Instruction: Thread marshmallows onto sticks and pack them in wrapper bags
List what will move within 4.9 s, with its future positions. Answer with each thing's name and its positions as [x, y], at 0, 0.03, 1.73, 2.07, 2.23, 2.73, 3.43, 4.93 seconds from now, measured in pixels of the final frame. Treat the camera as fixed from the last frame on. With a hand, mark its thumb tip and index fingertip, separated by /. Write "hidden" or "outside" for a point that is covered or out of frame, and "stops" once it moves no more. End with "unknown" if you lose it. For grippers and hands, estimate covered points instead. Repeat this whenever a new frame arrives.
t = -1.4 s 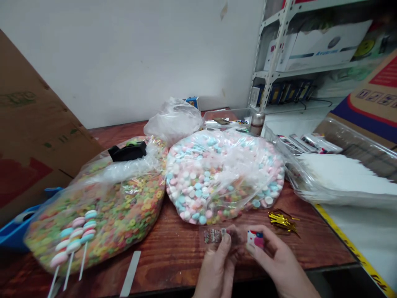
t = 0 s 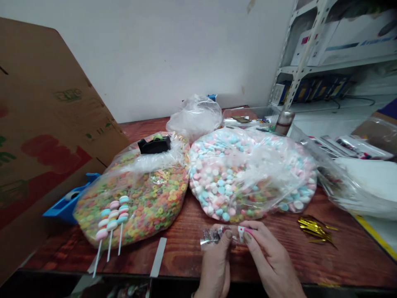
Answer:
clear printed wrapper bag: [226, 236] [225, 234] outside [121, 254] [165, 226] [252, 219] [264, 228] [252, 227]
pink-tipped marshmallow skewer: [114, 216] [114, 216] [93, 222] [147, 217] [179, 215] [300, 205] [297, 195] [274, 197]
left hand: [230, 230]/[228, 228] [229, 229]/[228, 226] outside [121, 246]/[116, 255] [162, 219]/[161, 227] [248, 211]/[245, 212] [262, 218]/[257, 220] [253, 220]/[249, 225]
right hand: [247, 240]/[237, 233] [247, 239]/[237, 233] [112, 233]/[113, 245] unknown

